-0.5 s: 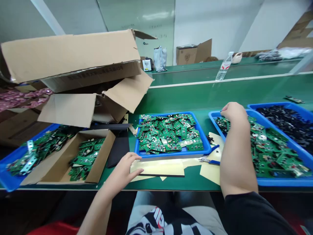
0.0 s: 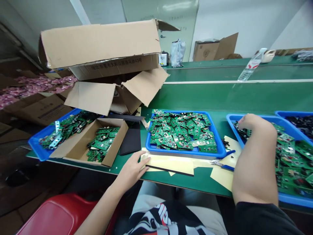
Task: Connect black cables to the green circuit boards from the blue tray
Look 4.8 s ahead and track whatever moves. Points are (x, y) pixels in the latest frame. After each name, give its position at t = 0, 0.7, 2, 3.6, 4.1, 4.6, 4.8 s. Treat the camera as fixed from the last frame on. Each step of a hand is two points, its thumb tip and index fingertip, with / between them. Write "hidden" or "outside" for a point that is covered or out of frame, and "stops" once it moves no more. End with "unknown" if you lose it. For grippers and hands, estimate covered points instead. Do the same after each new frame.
black strip cable: (170, 171) (170, 171) hidden (172, 169) (202, 171) (268, 174) outside
left hand: (146, 165)/(150, 160) (149, 168)/(152, 164) (146, 172)/(149, 170) (145, 173)/(148, 162) (150, 168)/(149, 154) (154, 149)/(155, 146) (170, 148)/(173, 141)

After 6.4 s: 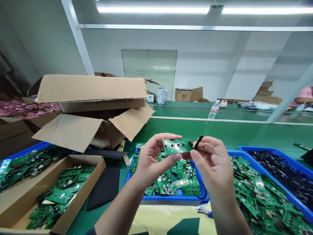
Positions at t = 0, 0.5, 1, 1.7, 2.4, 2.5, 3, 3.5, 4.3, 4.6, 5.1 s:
black strip cable: (193, 176) (196, 173) (187, 172) (187, 164) (187, 164) (187, 164) (182, 152) (182, 149) (187, 146) stops
green circuit board: (177, 146) (179, 152) (173, 154) (172, 151) (172, 152) (172, 152) (173, 152) (176, 154) (178, 151) stops
left hand: (180, 156)/(177, 141) (184, 175)/(180, 145) (180, 154)/(186, 156) (174, 150)/(179, 155) (176, 149)/(176, 161) (176, 149)/(176, 162) (177, 148)/(173, 161) (179, 151)/(171, 164) (177, 155)/(186, 157) (181, 160)/(187, 149) (180, 159)/(186, 150)
right hand: (191, 151)/(198, 145) (193, 146)/(200, 141) (189, 152)/(189, 147) (180, 158)/(180, 135) (181, 157)/(177, 136) (181, 157)/(177, 136) (185, 154)/(183, 132) (190, 149)/(199, 130) (186, 152)/(184, 155) (188, 153)/(187, 157) (188, 153)/(186, 158)

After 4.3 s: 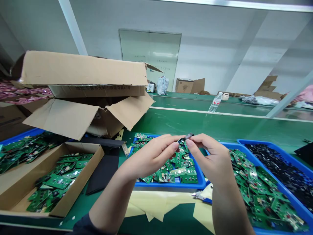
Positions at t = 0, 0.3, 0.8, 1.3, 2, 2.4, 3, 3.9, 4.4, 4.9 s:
black strip cable: (189, 136) (193, 136) (191, 137) (202, 129) (187, 187) (194, 188) (193, 168) (189, 135) (189, 130) (196, 130)
green circuit board: (180, 142) (182, 145) (181, 144) (170, 134) (177, 139) (178, 145) (178, 152) (183, 143) (178, 146) (178, 143)
left hand: (179, 146)/(188, 148) (183, 151)/(190, 139) (182, 150)/(189, 141) (175, 142)/(180, 126) (176, 144)/(186, 131) (183, 157)/(189, 139) (183, 151)/(192, 150) (184, 151)/(189, 144) (181, 155)/(191, 141) (183, 150)/(188, 136)
right hand: (188, 143)/(186, 146) (190, 144)/(189, 148) (190, 144)/(188, 149) (199, 133)/(202, 119) (183, 152)/(182, 162) (182, 152)/(187, 165) (191, 145)/(190, 153) (198, 139)/(196, 130) (192, 146)/(193, 149) (191, 146)/(190, 150)

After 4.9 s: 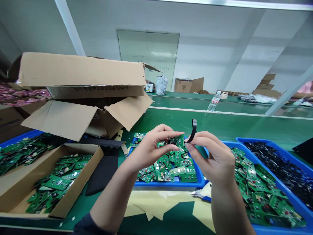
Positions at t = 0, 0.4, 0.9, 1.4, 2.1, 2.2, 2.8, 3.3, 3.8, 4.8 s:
black strip cable: (194, 129) (213, 151) (184, 179) (193, 181) (193, 175) (188, 177) (183, 138) (183, 110) (173, 116) (194, 122)
green circuit board: (176, 142) (172, 135) (179, 139) (179, 141) (178, 143) (177, 141) (172, 144) (173, 144) (175, 141) hidden
left hand: (180, 149)/(186, 135) (177, 142)/(183, 126) (179, 145)/(188, 131) (182, 150)/(186, 135) (180, 151)/(185, 139) (179, 149)/(187, 137) (175, 135)/(184, 129) (184, 137)/(183, 137) (187, 147)/(178, 144) (169, 174)/(173, 178)
right hand: (189, 145)/(188, 149) (207, 141)/(201, 141) (185, 150)/(184, 158) (182, 146)/(182, 155) (179, 146)/(183, 157) (178, 145)/(183, 155) (187, 135)/(187, 138) (185, 139)/(199, 117) (181, 138)/(184, 117) unknown

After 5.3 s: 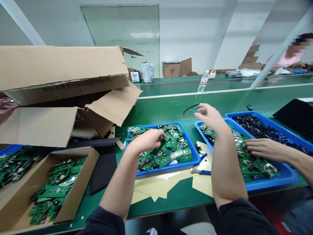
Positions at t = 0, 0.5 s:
black strip cable: (191, 107) (161, 111)
left hand: (157, 142)/(165, 140) (160, 129)/(161, 120)
right hand: (195, 114)/(197, 106) (169, 137)/(166, 112)

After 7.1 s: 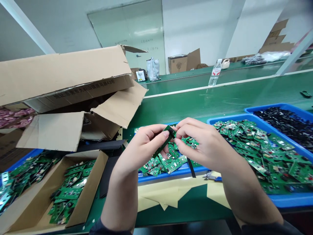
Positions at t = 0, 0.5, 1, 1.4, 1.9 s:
black strip cable: (191, 166) (193, 166) (190, 147) (184, 133) (178, 116)
green circuit board: (164, 140) (164, 138) (167, 137) (165, 136) (159, 128)
left hand: (171, 135)/(179, 135) (170, 132)/(177, 136) (175, 134)/(171, 144) (171, 134)/(166, 146) (164, 124)/(166, 130)
right hand: (180, 139)/(181, 146) (180, 137)/(181, 144) (185, 126)/(182, 132) (193, 122)/(185, 107) (192, 129)/(184, 131)

